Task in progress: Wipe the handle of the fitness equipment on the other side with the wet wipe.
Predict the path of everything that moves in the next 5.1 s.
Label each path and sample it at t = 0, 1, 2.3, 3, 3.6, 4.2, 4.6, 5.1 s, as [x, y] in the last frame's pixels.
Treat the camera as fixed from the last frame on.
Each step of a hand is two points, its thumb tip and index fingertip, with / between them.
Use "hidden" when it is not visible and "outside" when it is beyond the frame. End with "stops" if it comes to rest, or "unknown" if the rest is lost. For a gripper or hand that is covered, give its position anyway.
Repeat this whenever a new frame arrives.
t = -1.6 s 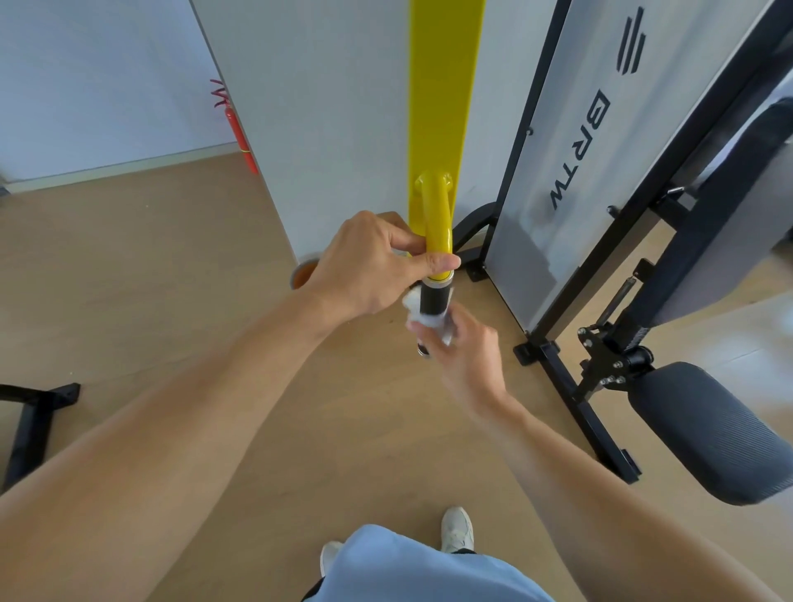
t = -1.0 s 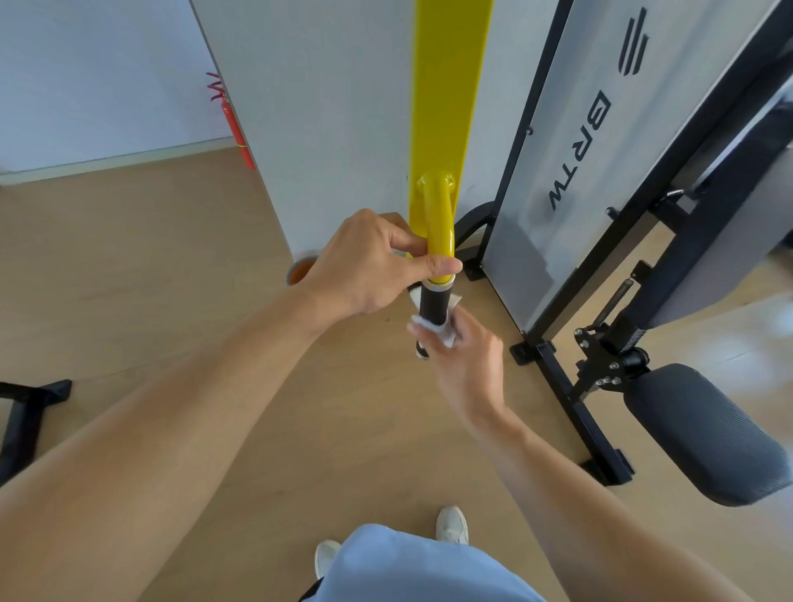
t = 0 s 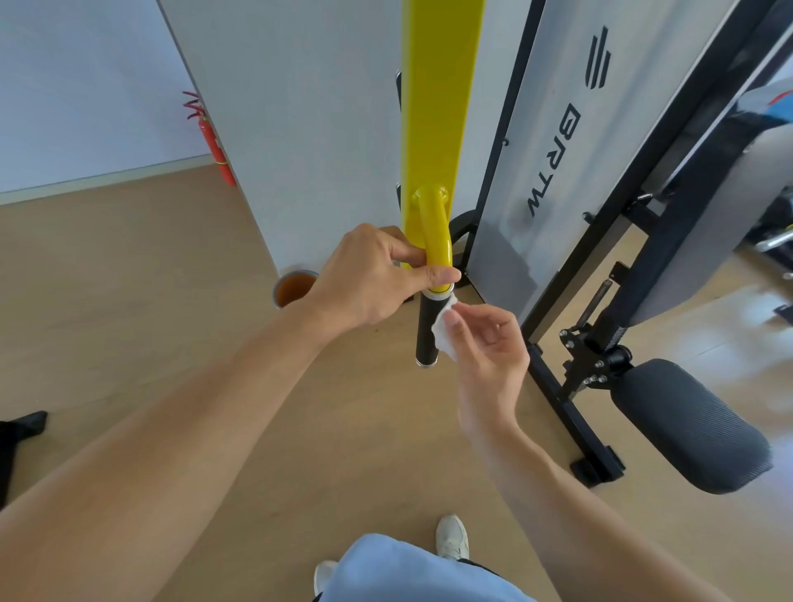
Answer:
white wet wipe: [445, 328] [414, 341] [421, 343] [396, 391] [320, 239] [356, 12] [390, 95] [408, 128]
left hand: [461, 265]/[444, 263] [455, 265]/[433, 269] [459, 264]/[434, 269] [428, 273]/[423, 260] [294, 222]/[304, 214] [378, 56]/[392, 48] [396, 72]/[410, 63] [396, 62]/[403, 50]
right hand: [451, 315]/[458, 316] [406, 331]/[416, 336] [404, 338]/[415, 343] [396, 392]/[388, 401] [321, 224]/[316, 224] [358, 17]/outside [362, 103]/[425, 76] [398, 127]/[417, 140]

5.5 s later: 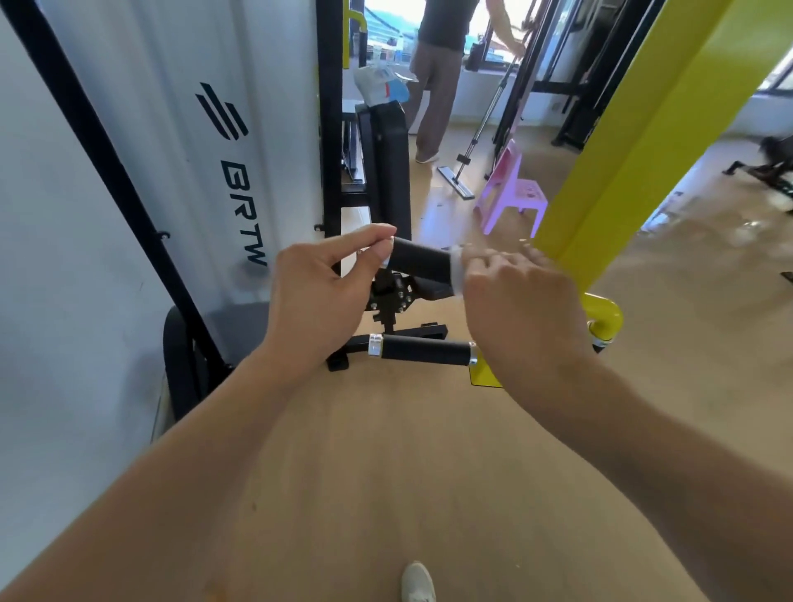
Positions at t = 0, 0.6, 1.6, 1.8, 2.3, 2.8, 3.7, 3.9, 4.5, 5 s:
white wet wipe: [457, 269] [468, 279] [458, 281] [385, 265] [386, 263] [405, 313] [393, 361] [423, 362] [383, 357] [381, 340]
left hand: [387, 240]/[394, 221] [386, 236]/[394, 217] [384, 245]/[388, 227] [382, 251]/[389, 230] [381, 248]/[386, 228] [371, 346]/[358, 314] [381, 345]/[382, 333] [376, 342]/[375, 328] [374, 344]/[373, 332] [375, 331]/[375, 319]
right hand: [484, 267]/[476, 267] [511, 256]/[507, 278] [487, 269]/[500, 279] [406, 262]/[419, 256] [403, 267]/[413, 243] [415, 316]/[402, 313] [396, 365]/[391, 345] [432, 349]/[428, 324] [392, 353]/[392, 341] [392, 338]/[389, 331]

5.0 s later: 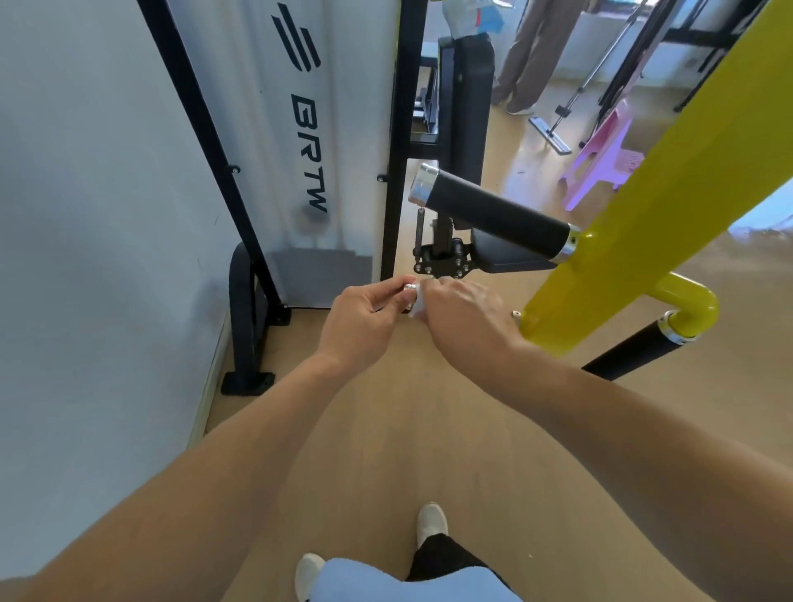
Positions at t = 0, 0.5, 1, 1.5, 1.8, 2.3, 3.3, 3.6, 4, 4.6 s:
white wet wipe: [416, 299] [418, 281] [419, 264] [422, 264] [435, 265] [458, 268] [445, 266] [441, 266] [472, 286] [528, 324]
left hand: [411, 288]/[414, 275] [427, 246]/[423, 235] [425, 250]/[427, 241] [425, 250]/[427, 241] [429, 252]/[428, 242] [427, 256]/[425, 247] [425, 259]/[425, 250] [423, 257]/[423, 248] [419, 258]/[419, 248] [421, 269]/[424, 253]
right hand: [429, 298]/[427, 290] [458, 263]/[456, 255] [431, 254]/[428, 247] [432, 250]/[434, 245] [484, 262]/[484, 258] [473, 265]/[474, 239] [475, 270]/[481, 267] [451, 265]/[451, 262] [431, 263]/[431, 258] [537, 322]/[524, 309]

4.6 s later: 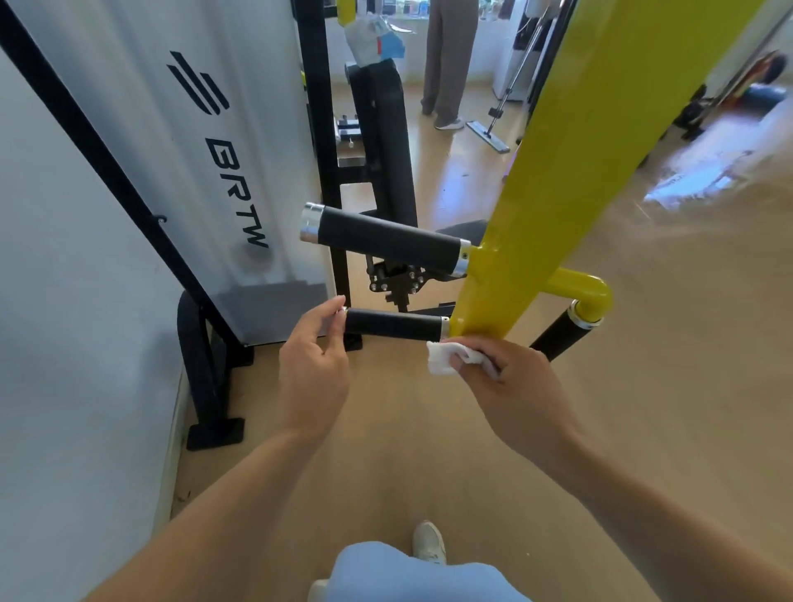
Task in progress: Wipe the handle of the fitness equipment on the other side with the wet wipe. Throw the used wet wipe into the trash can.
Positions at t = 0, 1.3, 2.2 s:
white wet wipe: [451, 357] [258, 540] [196, 582]
left hand: [342, 313]/[345, 295] [246, 553]/[252, 550] [171, 601]/[164, 600]
right hand: [460, 353]/[445, 343] [243, 519]/[246, 536] [201, 570]/[215, 557]

